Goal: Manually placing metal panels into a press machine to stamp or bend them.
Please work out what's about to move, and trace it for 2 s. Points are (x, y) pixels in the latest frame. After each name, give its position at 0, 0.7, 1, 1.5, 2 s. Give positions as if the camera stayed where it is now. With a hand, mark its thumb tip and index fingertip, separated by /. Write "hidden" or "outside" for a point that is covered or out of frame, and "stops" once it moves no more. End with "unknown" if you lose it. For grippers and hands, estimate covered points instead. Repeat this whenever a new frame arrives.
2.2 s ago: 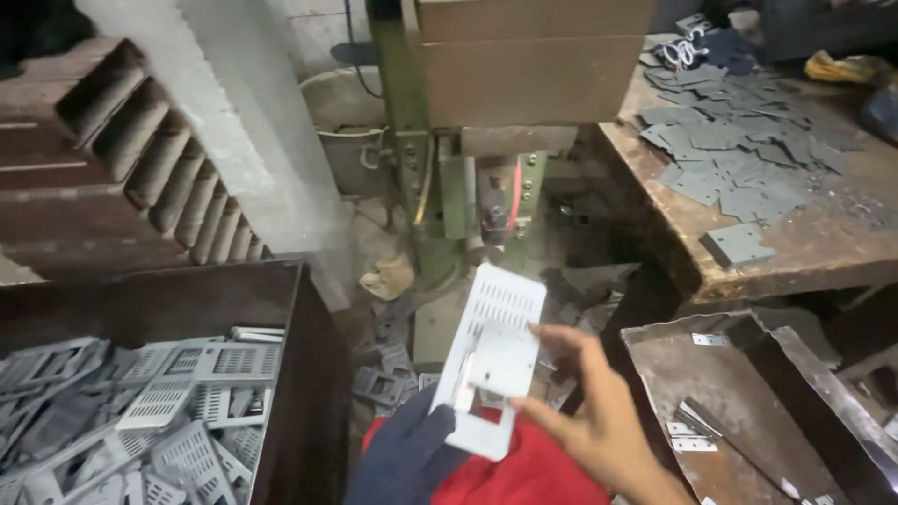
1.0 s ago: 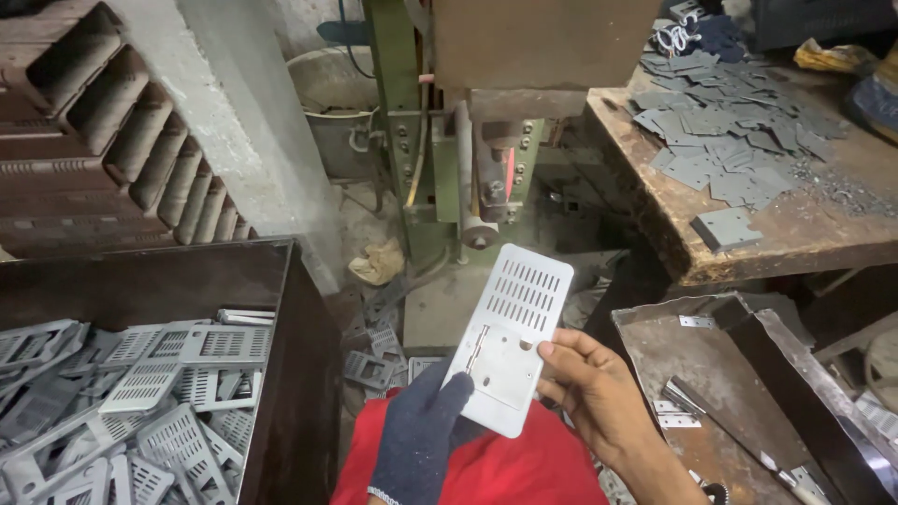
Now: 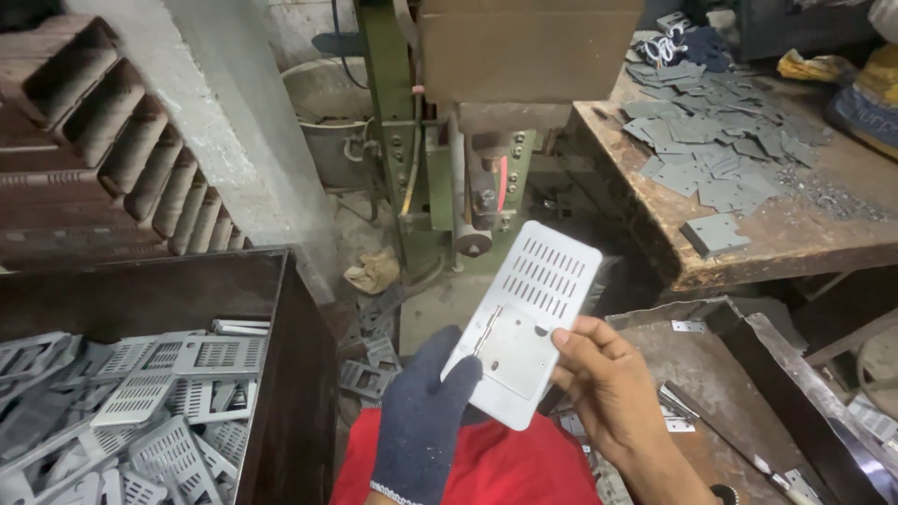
slotted grey metal panel: (522, 324) (506, 209) stops
small square metal plate: (516, 351) (508, 221) (510, 218) (515, 204) (513, 204)
left hand: (473, 364)/(463, 332) (457, 234)/(464, 225) (458, 231)/(464, 219) (473, 241)/(469, 205) (476, 239)/(474, 207)
right hand: (564, 335)/(553, 326) (553, 195)/(543, 189) (554, 193)/(546, 185) (560, 182)/(547, 177) (561, 177)/(554, 172)

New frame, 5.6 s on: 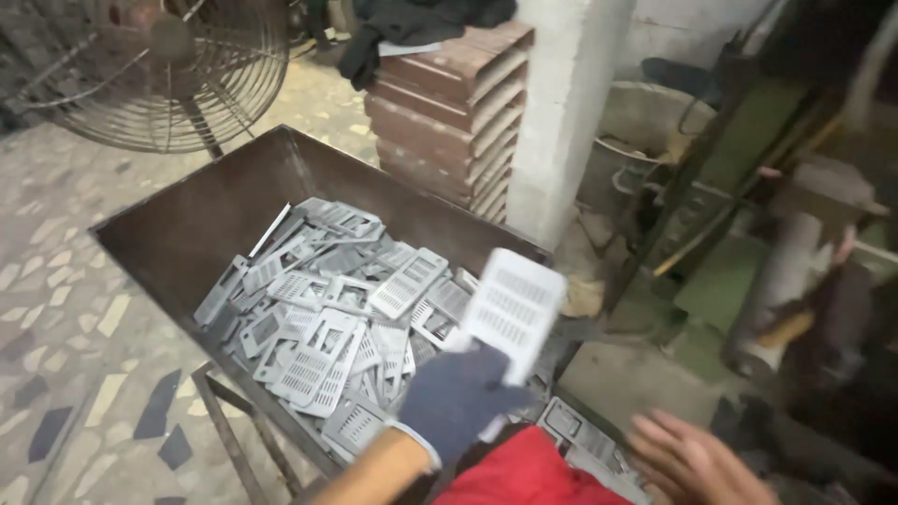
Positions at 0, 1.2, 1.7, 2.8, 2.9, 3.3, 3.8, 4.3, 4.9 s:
slotted grey metal panel: (502, 325) (658, 478) (675, 473) (709, 411) (713, 410) (709, 410) (723, 408) (742, 412) (760, 410)
small metal hinge: hidden hidden outside (739, 462) (741, 461) (726, 462) (750, 463) (774, 469) (794, 468)
left hand: (513, 405)/(514, 394) outside/(644, 459) outside/(666, 455) (688, 446)/(690, 407) (689, 443)/(691, 406) (695, 433)/(699, 403) (688, 427)/(698, 415) (695, 427)/(710, 422) (703, 419)/(721, 409)

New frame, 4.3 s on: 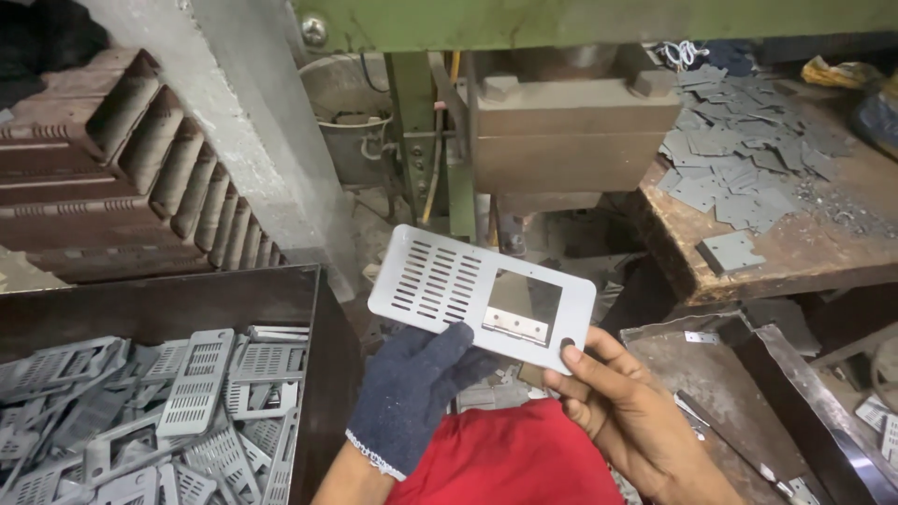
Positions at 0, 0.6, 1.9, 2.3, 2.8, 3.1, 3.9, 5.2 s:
slotted grey metal panel: (481, 297) (489, 289) (511, 242) (517, 232) (536, 246) (534, 245) (529, 252) hidden
small square metal plate: (731, 250) (731, 250) (731, 250) (731, 250) (731, 250) (731, 250) (731, 250) (573, 313)
left hand: (453, 333)/(466, 320) (452, 324)/(465, 306) (485, 239)/(498, 226) (455, 242)/(465, 199) (474, 250)/(492, 223) (463, 243)/(500, 211) (462, 229)/(452, 186) unknown
right hand: (577, 354)/(561, 339) (590, 350)/(576, 334) (592, 262)/(584, 253) (596, 262)/(593, 258) (612, 274)/(605, 274) (613, 283)/(606, 282) (617, 273)/(617, 278) (576, 352)/(615, 288)

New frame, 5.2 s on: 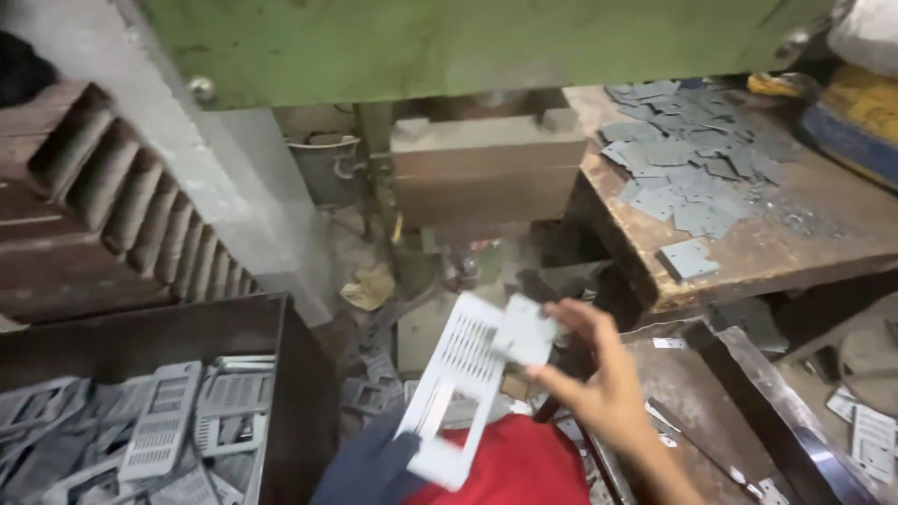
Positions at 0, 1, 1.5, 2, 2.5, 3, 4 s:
slotted grey metal panel: hidden (489, 359) (489, 356) (500, 347) (521, 313) (480, 291) (488, 288)
small metal hinge: hidden (455, 371) (455, 370) (466, 361) (459, 322) (451, 278) hidden
small square metal plate: (525, 331) (481, 386) (480, 384) (490, 376) (505, 327) (479, 294) (495, 284)
right hand: (532, 369)/(565, 303) (516, 365)/(517, 355) (517, 366)/(518, 355) (530, 360)/(530, 346) (556, 308)/(557, 289) (525, 265)/(537, 260) (537, 251)/(539, 238)

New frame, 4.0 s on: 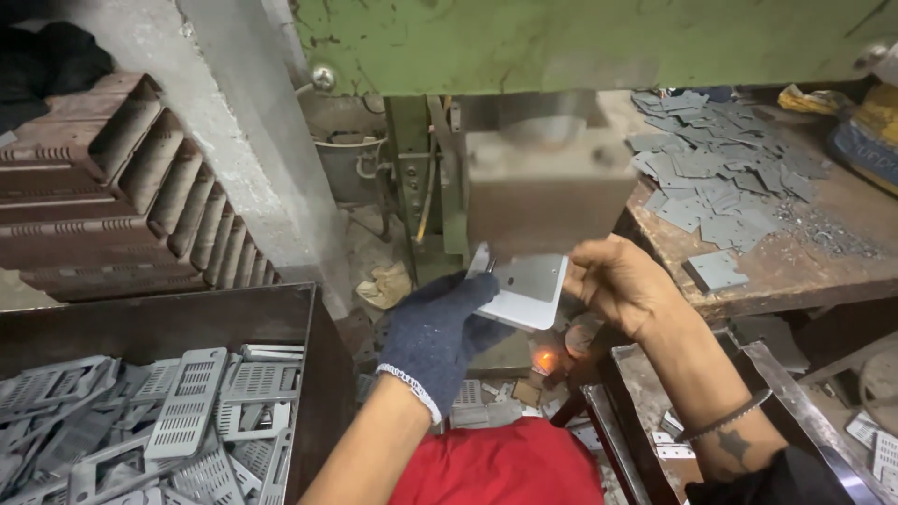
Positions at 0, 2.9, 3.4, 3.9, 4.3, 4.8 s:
slotted grey metal panel: hidden hidden (141, 398) (223, 359) (393, 384) (422, 360)
left hand: (482, 283)/(488, 277) (242, 430)/(191, 413) (119, 444)/(132, 423) (137, 386)/(168, 351) (254, 302)/(332, 317) (402, 376)/(423, 362)

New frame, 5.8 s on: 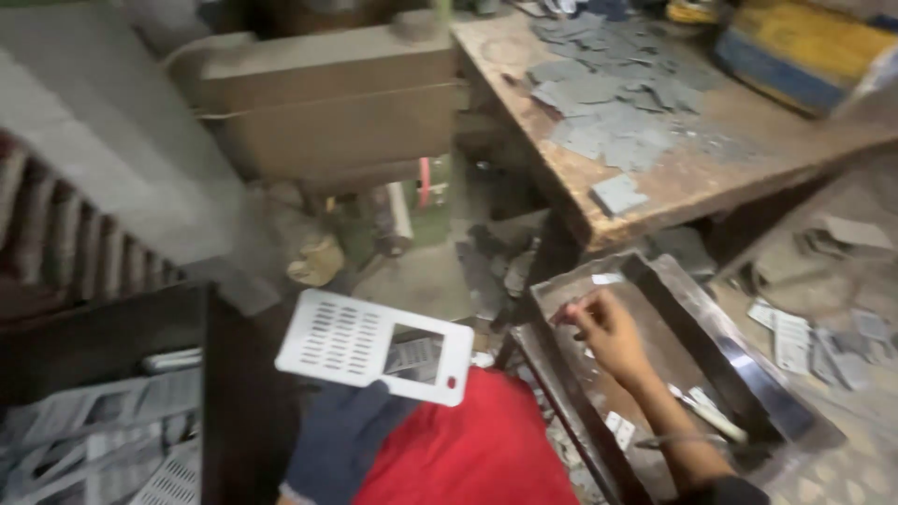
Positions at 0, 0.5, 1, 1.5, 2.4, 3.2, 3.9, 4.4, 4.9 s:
slotted grey metal panel: (375, 346) (384, 340) (379, 338) (357, 315) (359, 305) (350, 307) (347, 309) (350, 303) (344, 266)
small metal hinge: (564, 314) (430, 348) (404, 366) (393, 331) (399, 325) (389, 331) (387, 328) (394, 321) (383, 279)
left hand: (368, 394)/(365, 356) (390, 383)/(391, 349) (393, 383)/(399, 358) (352, 351)/(353, 321) (340, 346)/(356, 330) (335, 343)/(345, 335) (335, 343)/(335, 331) (336, 340)/(341, 324) (316, 296)/(329, 288)
right hand: (567, 317)/(572, 318) (432, 344)/(445, 326) (423, 376)/(423, 355) (448, 346)/(436, 343) (459, 340)/(450, 334) (456, 350)/(443, 340) (454, 342)/(444, 334) (464, 333)/(451, 327) (459, 291)/(453, 288)

